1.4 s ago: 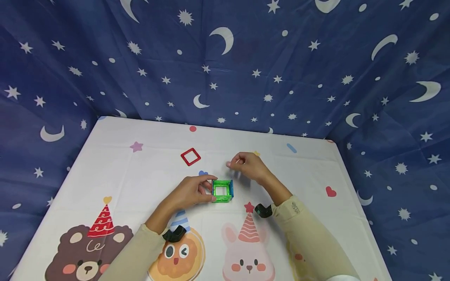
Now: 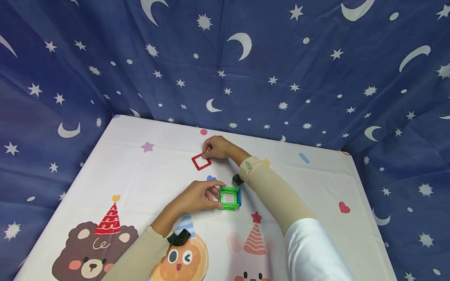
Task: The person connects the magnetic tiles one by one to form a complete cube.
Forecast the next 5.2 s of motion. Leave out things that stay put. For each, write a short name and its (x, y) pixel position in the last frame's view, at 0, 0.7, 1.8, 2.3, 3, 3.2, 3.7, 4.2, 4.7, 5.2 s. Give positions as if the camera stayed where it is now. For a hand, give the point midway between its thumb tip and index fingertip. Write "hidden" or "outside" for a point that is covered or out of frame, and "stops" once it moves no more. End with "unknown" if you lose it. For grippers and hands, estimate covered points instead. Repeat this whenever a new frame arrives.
red square magnetic tile: (201, 162) (231, 152) (232, 194) stops
right hand: (204, 156) (238, 153) (240, 190) (240, 190) (234, 190) (233, 190) (233, 192) (235, 195) (235, 194) (235, 200)

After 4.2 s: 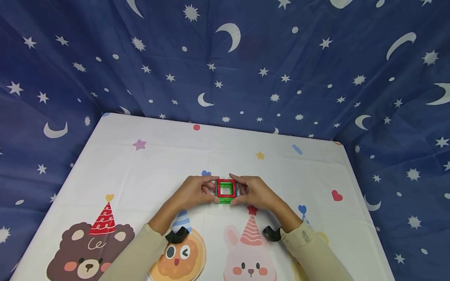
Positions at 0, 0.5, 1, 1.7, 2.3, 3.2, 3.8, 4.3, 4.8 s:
left hand: (219, 189) (217, 189) (217, 193) (216, 199) (220, 191) (223, 182) (225, 184) (225, 183) (228, 184)
right hand: (229, 189) (230, 189) (230, 194) (229, 195) (227, 186) (232, 191) (233, 203) stops

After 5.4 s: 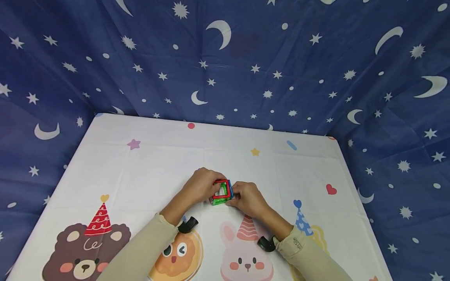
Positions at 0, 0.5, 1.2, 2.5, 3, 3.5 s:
left hand: (223, 183) (219, 186) (217, 191) (219, 195) (212, 186) (215, 185)

